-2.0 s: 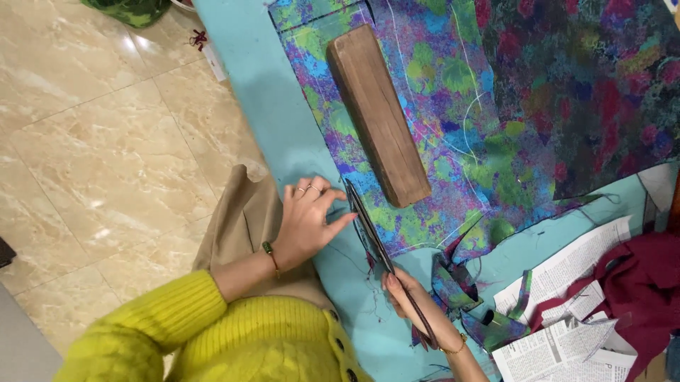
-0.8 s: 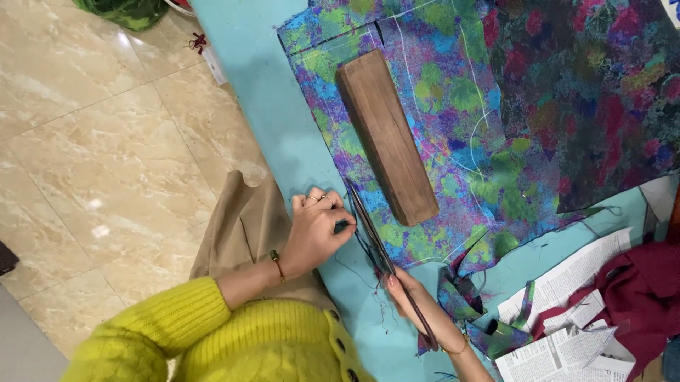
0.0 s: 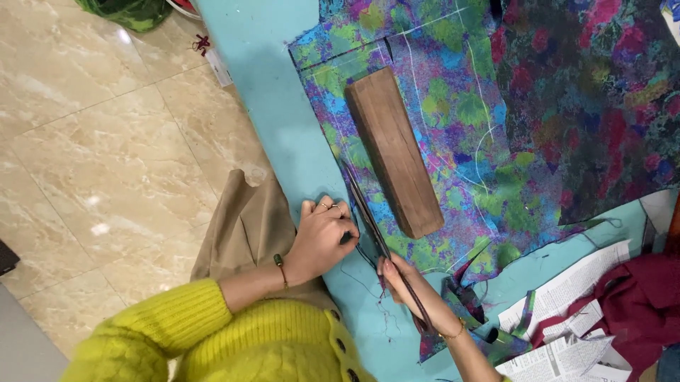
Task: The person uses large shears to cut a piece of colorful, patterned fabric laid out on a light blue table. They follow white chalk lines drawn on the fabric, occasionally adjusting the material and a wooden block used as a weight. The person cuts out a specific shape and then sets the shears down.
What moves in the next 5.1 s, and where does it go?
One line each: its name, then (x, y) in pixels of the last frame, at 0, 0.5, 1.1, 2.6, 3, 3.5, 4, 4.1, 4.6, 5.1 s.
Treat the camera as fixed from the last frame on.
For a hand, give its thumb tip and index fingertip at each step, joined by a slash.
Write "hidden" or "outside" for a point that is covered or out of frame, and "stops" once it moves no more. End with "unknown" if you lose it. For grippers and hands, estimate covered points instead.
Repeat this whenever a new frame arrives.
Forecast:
large tailor's shears: (385, 253) (379, 239) (371, 217) (358, 181) (357, 179) (355, 171) stops
large colorful patterned fabric: (542, 106) (542, 106) (542, 106) (542, 106) (542, 106) (542, 106) (542, 106) (542, 106) (524, 68) (526, 72)
thin patterned fabric strip: (353, 228) (349, 208) (346, 190) (342, 175) (340, 173) (339, 169) (331, 152) stops
left hand: (358, 231)/(354, 240) (355, 231)/(350, 241) (352, 230)/(347, 241) (348, 228)/(344, 241) (347, 228)/(345, 240) (348, 227)/(343, 240) (304, 98)/(292, 99) (301, 53)/(286, 37) (295, 25)/(290, 18) (307, 52)/(298, 50)
right hand: (381, 261)/(380, 279) (376, 248)/(386, 271) (369, 224)/(369, 248) (352, 189)/(358, 213) (351, 188)/(360, 211) (349, 176)/(356, 201) (350, 174)/(348, 200) (348, 174)/(350, 201) (347, 175)/(347, 202) (345, 176)/(344, 202)

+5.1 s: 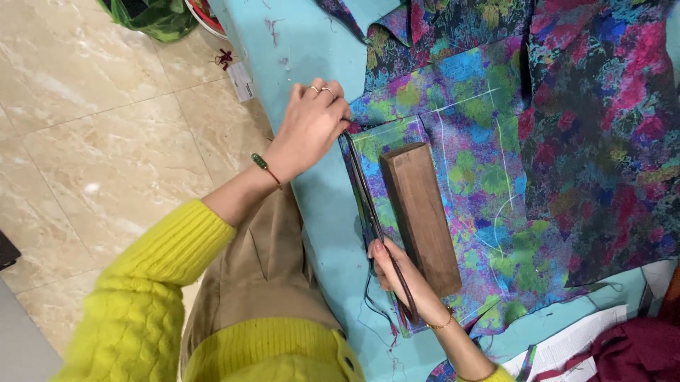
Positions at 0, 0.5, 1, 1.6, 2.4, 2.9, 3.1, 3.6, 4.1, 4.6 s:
large tailor's shears: (378, 232) (378, 231) (376, 228) (368, 290) (390, 314) stops
wooden block weight: (421, 221) (421, 221) (421, 221) (421, 221) (420, 217) (433, 234) (489, 312) outside outside outside
cut-out patterned fabric panel: (407, 227) (407, 227) (407, 227) (407, 227) (407, 227) (407, 227) (407, 227) (415, 227) (430, 263) (431, 271)
large colorful patterned fabric: (550, 151) (550, 152) (550, 152) (570, 148) (579, 201) stops
left hand: (348, 119)/(340, 117) (352, 109)/(346, 106) (354, 108)/(347, 107) (356, 130)/(360, 121) (355, 178)/(361, 166) (356, 170)/(361, 160) (369, 163)/(372, 141) (379, 143)/(373, 133) (411, 217)/(409, 213) (421, 239)/(418, 215)
right hand: (375, 241)/(370, 261) (376, 240)/(366, 260) (371, 236)/(374, 261) (360, 310)/(382, 291) (414, 284)/(454, 274) (417, 277)/(470, 272) (459, 338)/(507, 354) outside outside outside

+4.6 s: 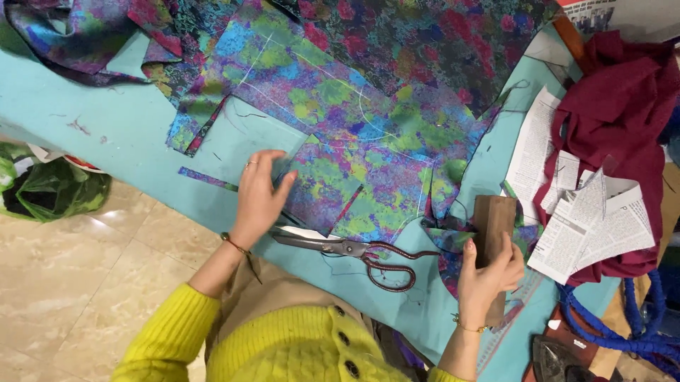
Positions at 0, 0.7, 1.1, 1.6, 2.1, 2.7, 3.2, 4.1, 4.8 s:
cut-out patterned fabric panel: (345, 191) (390, 199) (418, 219) (450, 210) (594, 153) stops
large colorful patterned fabric: (351, 53) (351, 53) (351, 53) (351, 53) (351, 53) (292, 25) (279, 6) (298, 17) (298, 17)
left hand: (295, 172)/(286, 159) (377, 205)/(374, 181) (403, 229)/(410, 223) (361, 197)/(361, 175) (290, 196)/(291, 183) (302, 153)/(295, 111) (287, 112)/(293, 71) (274, 106)/(282, 88) (270, 79)/(278, 62)
right hand: (470, 244)/(503, 235) (453, 241)/(481, 228) (416, 242)/(449, 215) (493, 216)/(497, 210) (581, 189)/(621, 180) (352, 135)/(367, 108) (300, 83)/(322, 60) stops

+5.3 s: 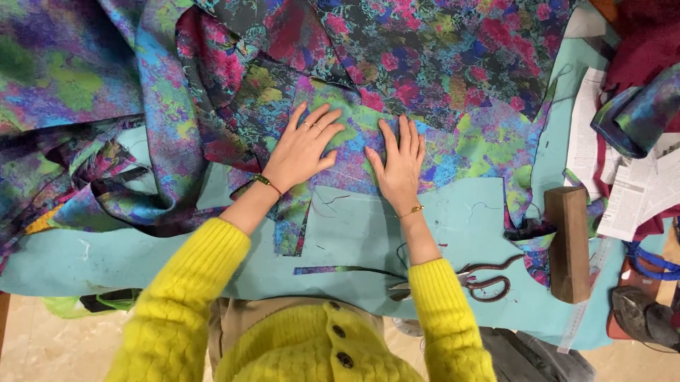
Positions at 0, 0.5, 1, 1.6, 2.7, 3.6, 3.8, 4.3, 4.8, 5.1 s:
left hand: (337, 150)/(342, 126) (351, 172)/(362, 149) (350, 167)/(362, 135) (356, 179)/(369, 156) (359, 172)/(370, 140) (359, 167)/(371, 140) (375, 171)/(389, 145) (402, 178)/(420, 158) stops
right hand: (366, 148)/(381, 121) (367, 148)/(381, 122) (383, 157)/(365, 147) (380, 155)/(370, 144) (380, 155)/(371, 142) (439, 145)/(419, 138) (439, 145)/(419, 137) (431, 165)/(426, 154) (505, 145)/(506, 135) (454, 165)/(447, 155)

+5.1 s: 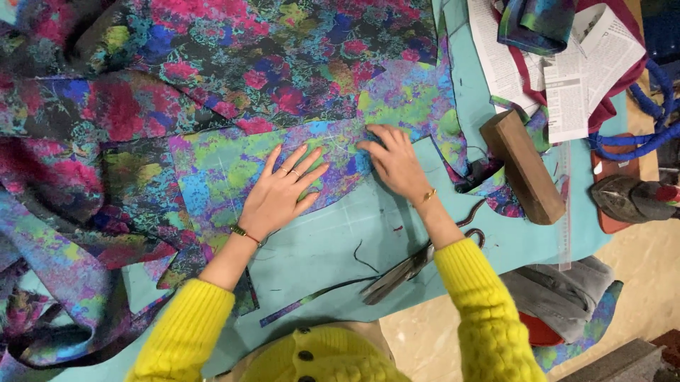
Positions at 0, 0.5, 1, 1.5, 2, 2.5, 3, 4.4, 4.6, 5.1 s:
large tailor's shears: (422, 258) (422, 258) (422, 258) (422, 258) (422, 258) (422, 258) (429, 252) (353, 270) (318, 284) (309, 246)
left hand: (319, 191)/(330, 164) (321, 193)/(332, 166) (319, 188)/(314, 153) (262, 185)/(256, 151) (257, 199)/(244, 163) (273, 205)/(265, 169) (359, 176)/(367, 158) (327, 188)/(343, 165) stops
right hand: (372, 148)/(360, 143) (366, 160)/(362, 146) (338, 176)/(336, 146) (337, 175)/(337, 145) (338, 177)/(337, 146) (409, 223)/(417, 193) (464, 253)/(448, 229) (357, 282)/(335, 273) (327, 293)/(300, 276) (310, 254)/(288, 243)

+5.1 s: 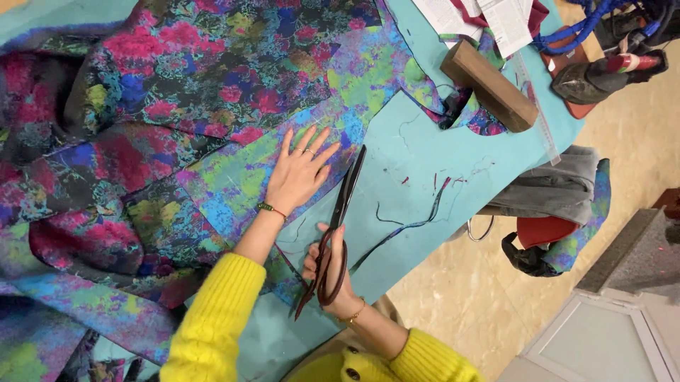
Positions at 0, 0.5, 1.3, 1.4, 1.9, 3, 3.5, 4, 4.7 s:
large tailor's shears: (336, 223) (334, 218) (338, 212) (338, 212) (343, 208) (348, 192) (356, 182) (361, 182) (365, 180)
right hand: (341, 227)/(316, 228) (338, 219)/(313, 222) (340, 212)/(318, 223) (339, 213)/(320, 224) (345, 208)/(323, 221) (351, 192)/(330, 211) (356, 181)/(337, 202) (362, 182)/(345, 204) (368, 177)/(351, 204)

